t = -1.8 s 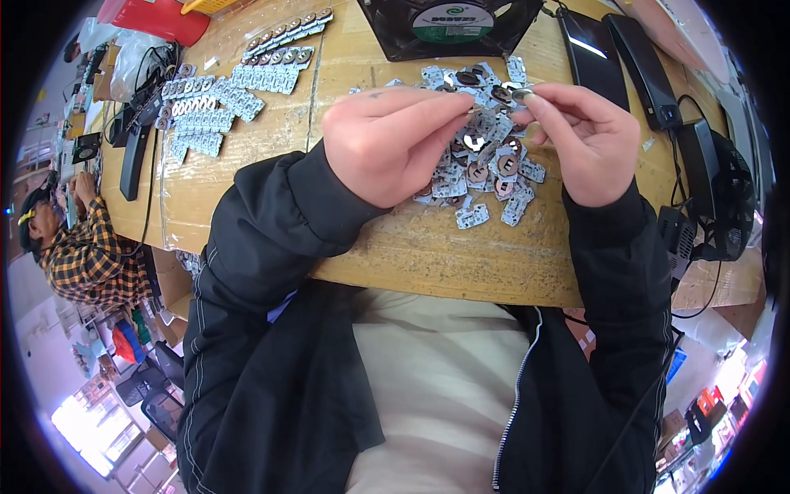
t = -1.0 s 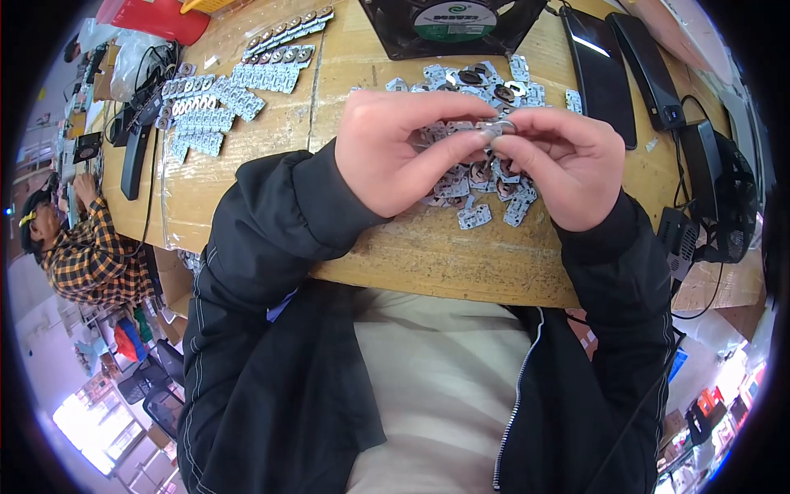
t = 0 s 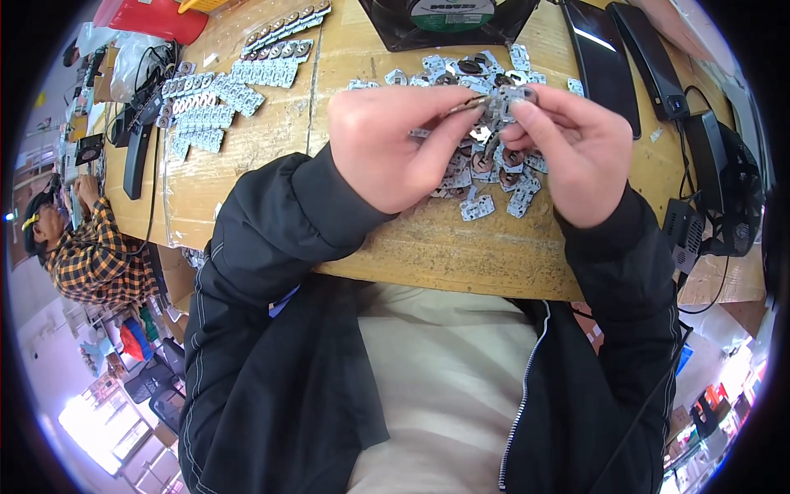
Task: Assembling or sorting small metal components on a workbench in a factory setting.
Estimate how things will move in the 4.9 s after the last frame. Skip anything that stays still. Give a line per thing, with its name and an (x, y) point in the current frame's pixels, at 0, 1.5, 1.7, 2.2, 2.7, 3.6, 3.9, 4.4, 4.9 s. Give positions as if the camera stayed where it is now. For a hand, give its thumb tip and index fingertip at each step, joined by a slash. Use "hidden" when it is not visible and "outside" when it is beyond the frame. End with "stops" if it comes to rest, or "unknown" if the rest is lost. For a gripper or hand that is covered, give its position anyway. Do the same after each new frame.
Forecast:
strip of small circuit boards: (467, 105) (482, 117) (481, 114) (478, 112) (480, 113) (471, 121) (480, 114) stops
silver coin cell battery: (523, 98) (516, 95) (515, 99) (513, 100) (513, 99) (498, 121) (510, 111) (517, 113) (514, 101)
left hand: (455, 114)/(464, 90) (458, 117)/(482, 104) (455, 113)/(478, 99) (453, 115)/(477, 98) (440, 124)/(473, 102) (469, 129)/(487, 115) (462, 119)/(481, 104) (458, 128)/(472, 108) (450, 115)/(480, 96)
right hand: (520, 109)/(510, 87) (517, 103)/(497, 91) (514, 105)/(496, 93) (514, 108)/(493, 98) (512, 105)/(494, 95) (516, 123)/(498, 101) (526, 116)/(513, 90) (532, 122)/(520, 96) (517, 105)/(501, 90)

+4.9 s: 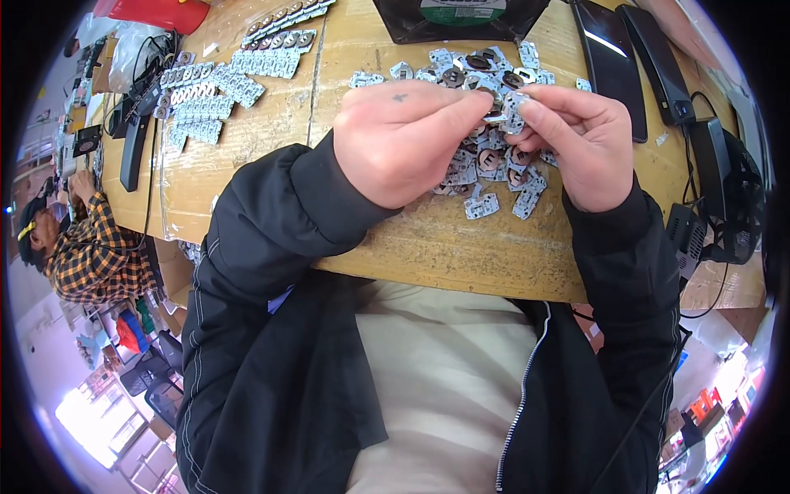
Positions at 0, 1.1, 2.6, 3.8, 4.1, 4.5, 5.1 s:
strip of small circuit boards: (492, 119) (478, 99) (506, 113) (502, 113) (501, 109) hidden hidden
silver coin cell battery: (522, 101) (526, 108) (520, 100) (513, 101) (512, 97) (589, 65) (557, 68)
left hand: (458, 113)/(490, 96) (463, 104)/(478, 82) (477, 118)/(499, 107) (464, 112)/(493, 104) (466, 108)/(492, 103) (487, 142)/(473, 113) (303, 25)/(302, 14)
right hand: (525, 106)/(509, 90) (533, 112)/(526, 105) (527, 109)/(511, 92) (520, 110)/(506, 97) (522, 108)/(510, 97) (587, 77)/(571, 66) (559, 76)/(553, 72)

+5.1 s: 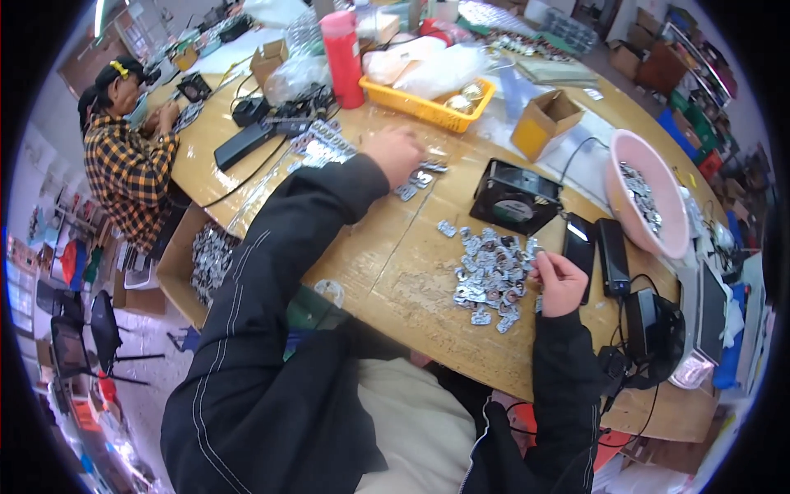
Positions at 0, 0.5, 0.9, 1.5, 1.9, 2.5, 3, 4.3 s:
strip of small circuit boards: (426, 165) (406, 152) (390, 141) (474, 206) (509, 222) (457, 212) (426, 236) (482, 244)
silver coin cell battery: (539, 252) (541, 247) (532, 243) (526, 257) (532, 256) (527, 258) (525, 253) (510, 270)
left hand: (412, 166)/(416, 159) (420, 165)/(421, 160) (396, 143)/(398, 136) (478, 215)/(477, 195) (508, 229)/(512, 218) (452, 214)/(453, 186) (418, 232)/(431, 196) (463, 253)/(481, 242)
right hand: (539, 257)/(537, 254) (547, 250)/(543, 251) (539, 252)/(535, 252) (532, 261)/(528, 260) (535, 259)/(533, 257) (529, 259)/(526, 259) (528, 257)/(526, 253) (518, 282)/(518, 269)

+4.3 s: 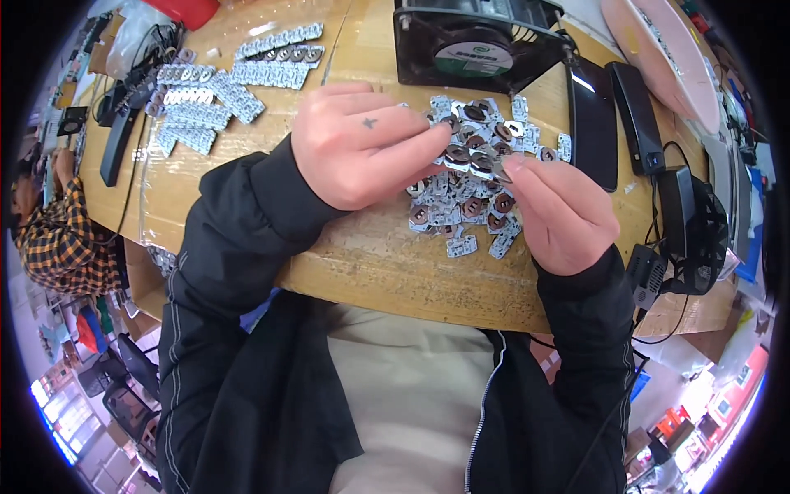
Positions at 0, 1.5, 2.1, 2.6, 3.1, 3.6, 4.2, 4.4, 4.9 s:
strip of small circuit boards: (442, 136) (472, 162) (462, 142) (473, 157) (472, 155) (471, 157) (471, 149) (471, 168) (443, 172)
silver coin cell battery: (504, 167) (514, 169) (517, 142) (507, 142) (505, 145) (503, 144) (511, 150) (499, 170) (502, 168)
small circuit board: hidden hidden (494, 144) (499, 151) (496, 155) (496, 155) (493, 166) hidden hidden
left hand: (414, 154)/(439, 132) (461, 170)/(469, 152) (454, 150)/(457, 142) (432, 160)/(462, 143) (430, 160)/(460, 144) (429, 160)/(460, 142) (439, 154)/(463, 137) (452, 169)/(465, 155) (468, 186)/(465, 165)
right hand: (519, 183)/(517, 167) (514, 172)/(510, 154) (511, 151)/(510, 131) (503, 149)/(485, 139) (500, 153)/(482, 145) (507, 146)/(483, 136) (520, 165)/(516, 149) (512, 177)/(508, 163) (503, 175)/(492, 155)

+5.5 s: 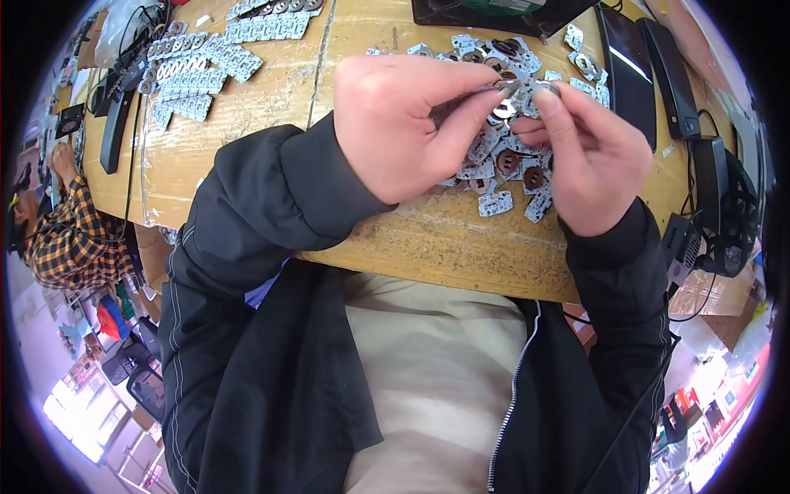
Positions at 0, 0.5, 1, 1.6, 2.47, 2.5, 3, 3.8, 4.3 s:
strip of small circuit boards: (501, 89) (501, 105) (506, 99) (518, 110) (508, 131) (506, 130) (478, 110) (506, 107) (508, 111)
silver coin cell battery: (546, 89) (540, 91) (560, 83) (555, 102) (532, 130) (538, 130) (557, 110) (545, 95) (546, 94)
small circuit board: (527, 98) (529, 102) (544, 93) hidden hidden hidden hidden hidden hidden
left hand: (480, 101)/(488, 79) (472, 101)/(497, 88) (480, 104)/(508, 88) (489, 118)/(508, 98) (491, 137)/(512, 117) (493, 137)/(512, 117) (499, 119)/(508, 105) (476, 109)/(501, 96) (472, 106)/(504, 95)
right hand: (545, 99)/(536, 78) (541, 96)/(523, 79) (562, 90)/(534, 76) (563, 112)/(556, 92) (535, 142)/(532, 121) (534, 139)/(531, 117) (556, 122)/(548, 106) (542, 106)/(520, 99) (542, 105)/(521, 98)

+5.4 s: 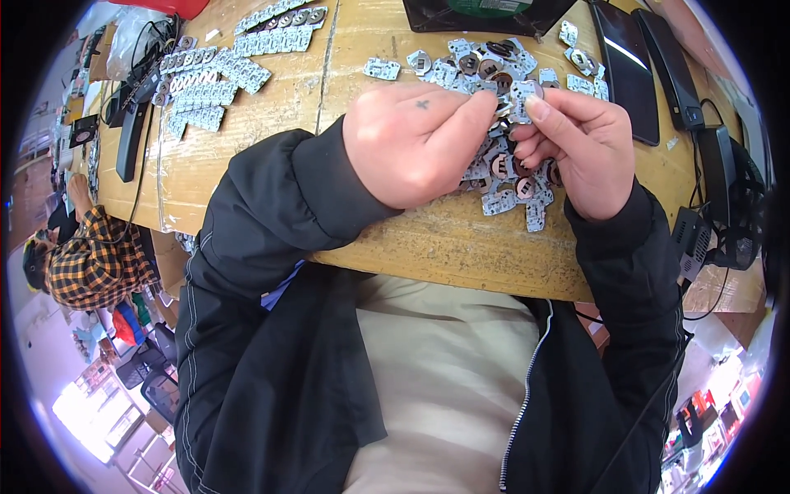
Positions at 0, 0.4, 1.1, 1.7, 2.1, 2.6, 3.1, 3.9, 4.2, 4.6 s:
strip of small circuit boards: (501, 110) (503, 110) (499, 115) (503, 123) (494, 127) (478, 99) (482, 103) (505, 113) (512, 118) (498, 119)
silver coin cell battery: (533, 93) (535, 93) (532, 96) (536, 119) (516, 127) (530, 99) (536, 102) (538, 98) (544, 101) (540, 93)
small circuit board: hidden hidden hidden hidden hidden hidden (513, 109) (524, 109) (529, 112) (529, 116)
left hand: (465, 116)/(492, 98) (464, 114)/(494, 98) (463, 119)/(495, 100) (483, 131)/(499, 112) (481, 136)/(499, 112) (481, 113)/(489, 91) (487, 116)/(495, 96) (479, 114)/(508, 97) (486, 120)/(513, 106) (486, 125)/(507, 103)
right hand: (531, 101)/(510, 100) (532, 102)/(511, 102) (531, 106)/(509, 97) (542, 129)/(537, 106) (531, 136)/(523, 112) (538, 113)/(521, 86) (534, 118)/(529, 90) (535, 111)/(523, 91) (544, 109)/(529, 93) (552, 108)/(551, 94)

